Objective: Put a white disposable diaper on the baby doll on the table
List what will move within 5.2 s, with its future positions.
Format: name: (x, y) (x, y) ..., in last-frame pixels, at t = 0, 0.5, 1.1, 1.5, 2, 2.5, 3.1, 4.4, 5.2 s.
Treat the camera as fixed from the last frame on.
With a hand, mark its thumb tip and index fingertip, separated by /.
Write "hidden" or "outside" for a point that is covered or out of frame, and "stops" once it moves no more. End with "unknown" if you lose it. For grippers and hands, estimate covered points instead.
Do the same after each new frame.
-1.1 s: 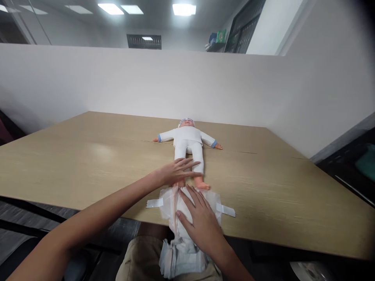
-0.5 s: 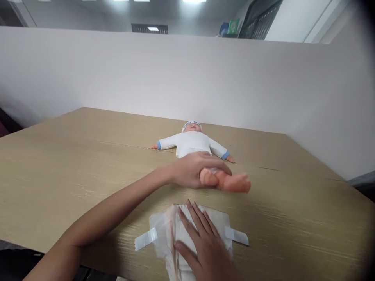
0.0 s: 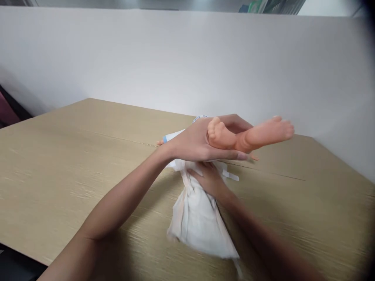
baby doll in white outfit: (211, 142) (208, 144) (213, 168) (206, 167) (208, 171) stops
white disposable diaper: (200, 207) (199, 197) (204, 206) (204, 206) (203, 207) (211, 176) (205, 166) (205, 193) (207, 199)
left hand: (249, 158)/(254, 138) (243, 170)/(251, 150) (201, 206)/(211, 187) (159, 197)/(187, 195) (187, 223)/(189, 201) (196, 158)/(196, 156) (199, 144)/(195, 150) (230, 192)/(230, 174) (228, 196)/(234, 157)
right hand: (189, 169)/(189, 156) (208, 169)/(206, 166) unknown

